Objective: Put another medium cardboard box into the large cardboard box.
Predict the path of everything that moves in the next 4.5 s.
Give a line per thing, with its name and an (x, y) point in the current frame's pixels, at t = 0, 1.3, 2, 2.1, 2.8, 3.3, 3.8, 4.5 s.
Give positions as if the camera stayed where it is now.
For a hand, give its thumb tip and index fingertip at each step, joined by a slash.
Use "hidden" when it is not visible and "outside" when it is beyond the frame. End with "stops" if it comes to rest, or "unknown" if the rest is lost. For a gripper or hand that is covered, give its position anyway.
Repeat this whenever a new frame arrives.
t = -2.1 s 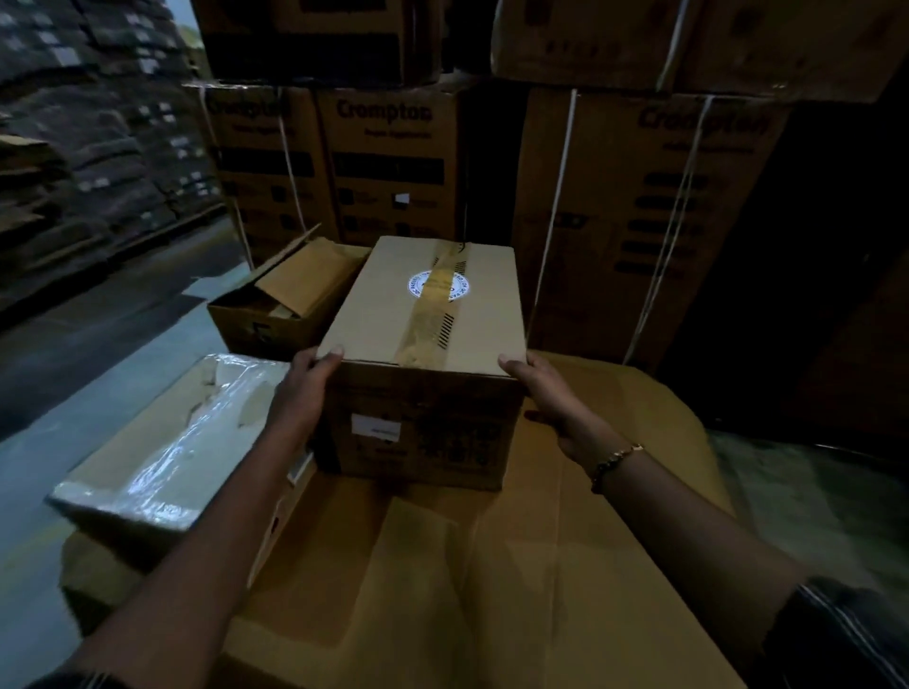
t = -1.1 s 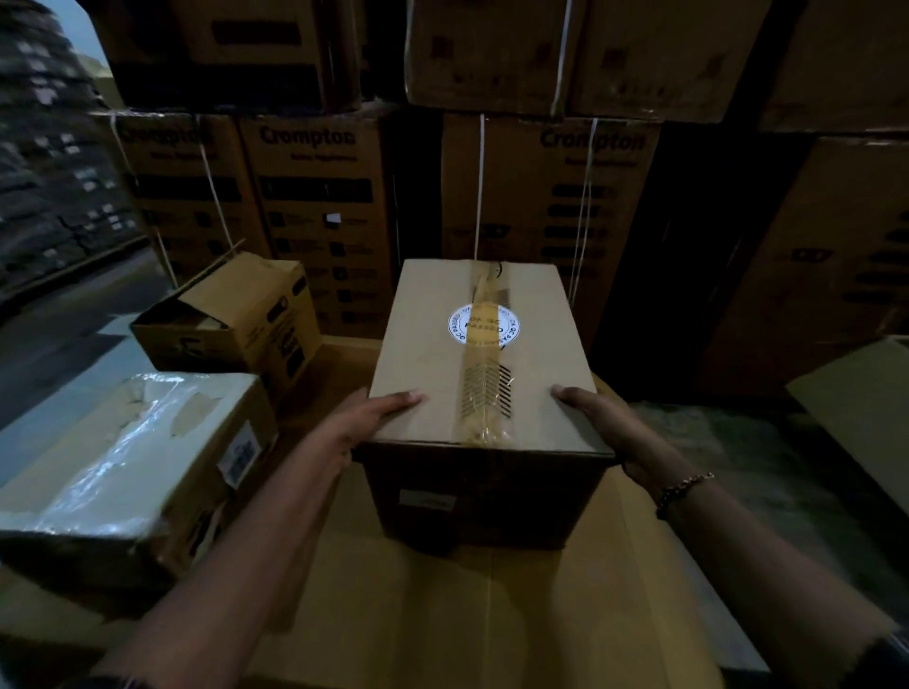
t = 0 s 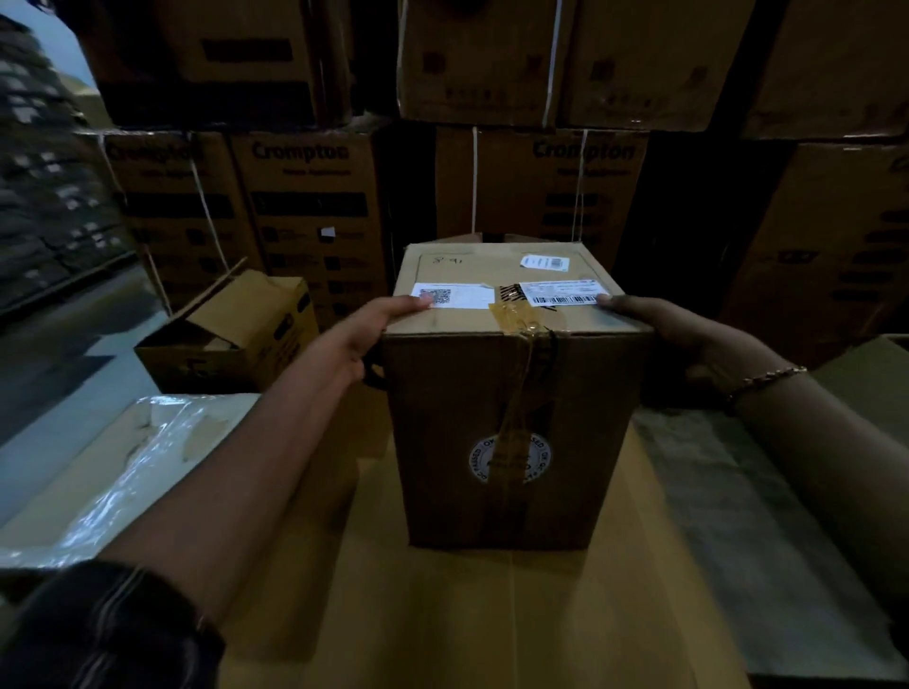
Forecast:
pale Happilo cardboard box with torn flap: (508, 391) (501, 453) (827, 363) outside outside outside outside outside
left hand: (439, 301)/(428, 325) (434, 440)/(432, 448) (726, 433)/(677, 395) (823, 441)/(752, 406) outside outside outside outside
right hand: (592, 303)/(590, 337) (579, 439)/(585, 452) outside outside outside outside outside outside

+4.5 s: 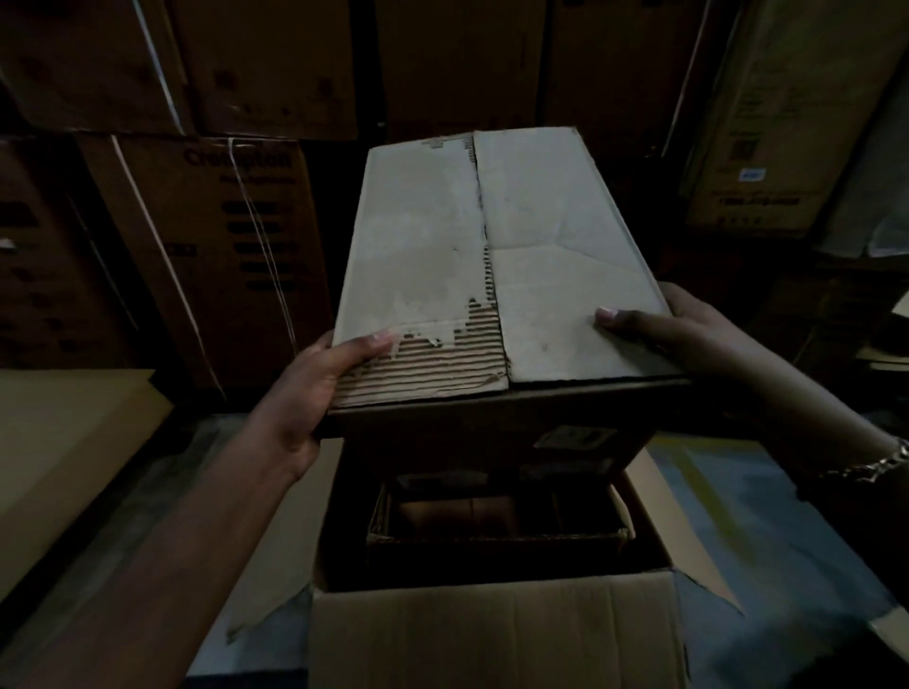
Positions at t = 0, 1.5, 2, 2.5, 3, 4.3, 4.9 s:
pale Happilo cardboard box with torn flap: (497, 313) (482, 445) (484, 442) (501, 435) (496, 444) (455, 420) (426, 378)
open brown medium cardboard box: (497, 528) (497, 528) (497, 528) (497, 528) (497, 528) (497, 528) (409, 441)
left hand: (390, 344)/(398, 335) (431, 481)/(400, 429) (436, 477)/(392, 428) (425, 437)/(416, 416) (435, 473)/(410, 449) (375, 328)/(386, 329) (399, 368)/(413, 369)
right hand: (590, 308)/(603, 295) (532, 468)/(552, 436) (533, 457)/(563, 415) (542, 414)/(565, 393) (537, 457)/(563, 420) (432, 316)/(456, 309) (418, 327)/(443, 321)

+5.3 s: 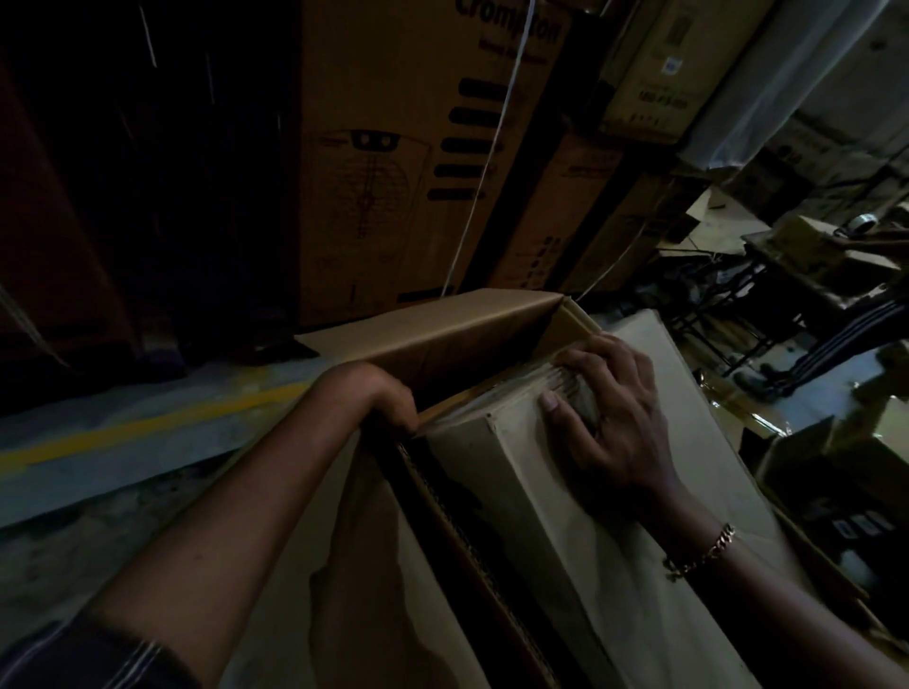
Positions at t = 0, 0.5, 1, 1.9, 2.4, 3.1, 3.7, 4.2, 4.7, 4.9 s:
pale Happilo cardboard box with torn flap: (618, 519) (622, 531) (600, 530) (741, 563) (811, 534) (718, 557) (701, 569) outside hidden outside
open brown medium cardboard box: (476, 547) (471, 596) outside stops
left hand: (399, 432)/(405, 429) (413, 445)/(417, 429) (560, 530)/(479, 397) (706, 426)/(574, 358) (814, 327)/(646, 292) (633, 377)/(507, 351) (841, 571)/(601, 480) unknown
right hand: (551, 389)/(555, 358) (649, 462)/(678, 396) (746, 510)/(755, 481) outside/(883, 425) outside outside/(857, 408) outside unknown

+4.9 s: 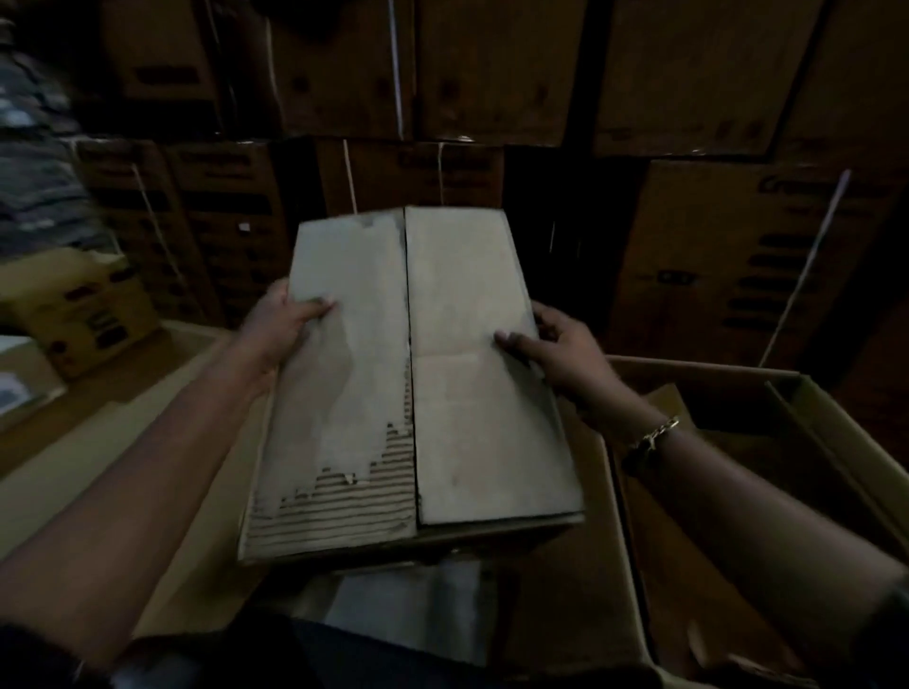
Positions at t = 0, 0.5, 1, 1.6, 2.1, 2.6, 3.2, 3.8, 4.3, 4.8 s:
pale Happilo cardboard box with torn flap: (412, 391) (386, 500) (392, 509) (413, 475) stops
open brown medium cardboard box: (753, 547) (753, 547) (753, 547) (787, 552) (751, 544) (730, 547) (733, 523) (752, 539) (767, 539) (779, 531)
left hand: (332, 304)/(326, 287) (351, 415)/(343, 401) (390, 414)/(366, 387) (815, 565)/(781, 525) (648, 477)/(637, 458) (650, 456)/(631, 413) (654, 426)/(656, 388) (668, 431)/(663, 392) (671, 438)/(663, 405) (680, 450)/(668, 403)
right hand: (498, 334)/(507, 306) (448, 460)/(461, 447) (500, 465)/(517, 437) (816, 557)/(826, 526) (797, 533)/(803, 492) (785, 467)/(784, 456) (779, 380)/(792, 375) (788, 468)/(783, 451) (882, 622)/(871, 599) outside

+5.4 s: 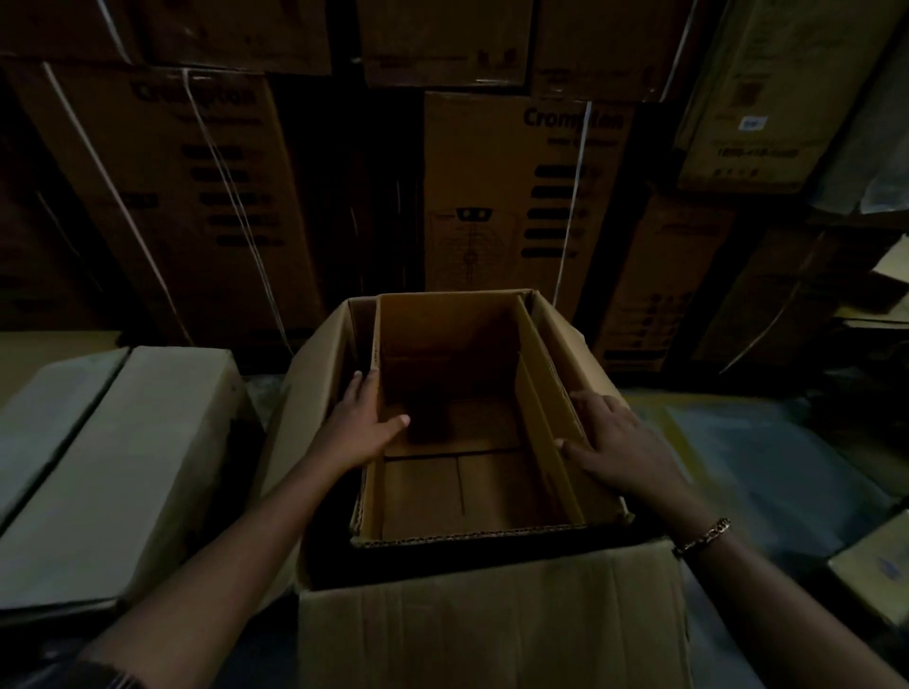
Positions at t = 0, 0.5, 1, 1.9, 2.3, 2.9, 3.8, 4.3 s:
pale Happilo cardboard box with torn flap: (114, 476) (114, 476) (80, 515) (70, 116) (486, 133) (505, 262) (496, 377) (468, 418)
left hand: (407, 415)/(372, 364) (270, 418)/(246, 386) outside outside (287, 173)/(287, 165) (362, 238)/(359, 265) (413, 288)/(401, 322) (422, 478)/(385, 441)
right hand: (558, 438)/(573, 389) (400, 403)/(406, 370) (97, 495)/(147, 476) (117, 174)/(192, 114) unknown

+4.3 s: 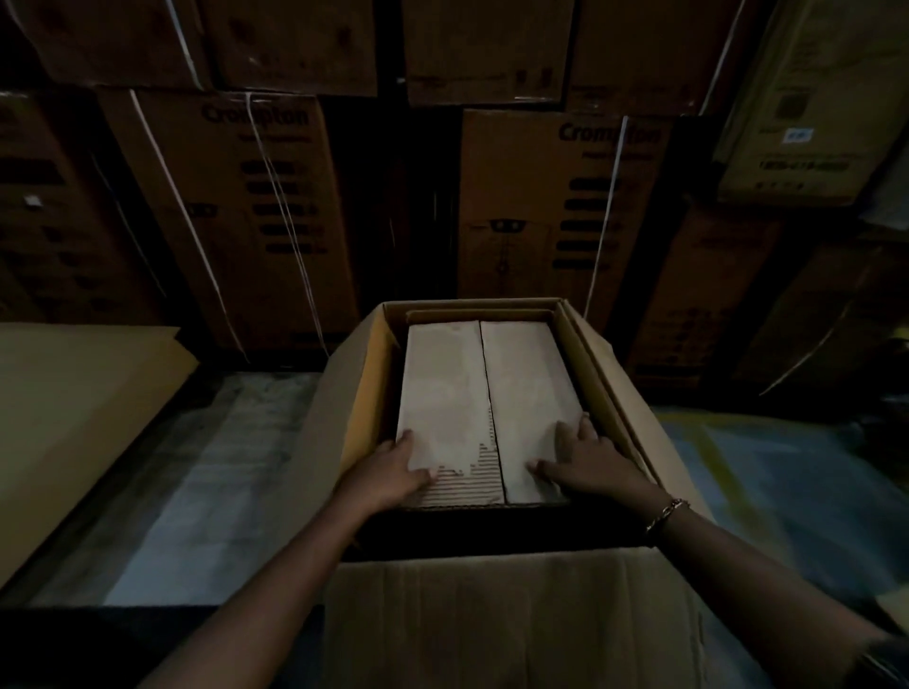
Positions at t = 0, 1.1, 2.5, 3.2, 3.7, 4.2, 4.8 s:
pale Happilo cardboard box with torn flap: (490, 419) (480, 418) (491, 456) (485, 442) (475, 407) (474, 398) (479, 413)
left hand: (444, 469)/(410, 434) (362, 439)/(360, 409) (470, 523)/(425, 531) (469, 406)/(443, 360) (431, 312)/(411, 299) (433, 304)/(403, 312) (424, 313)/(390, 281)
right hand: (530, 462)/(561, 422) (543, 405)/(535, 383) (541, 508)/(571, 524) (489, 416)/(503, 381) (512, 301)/(531, 313) (503, 295)/(529, 314) (536, 319)/(553, 293)

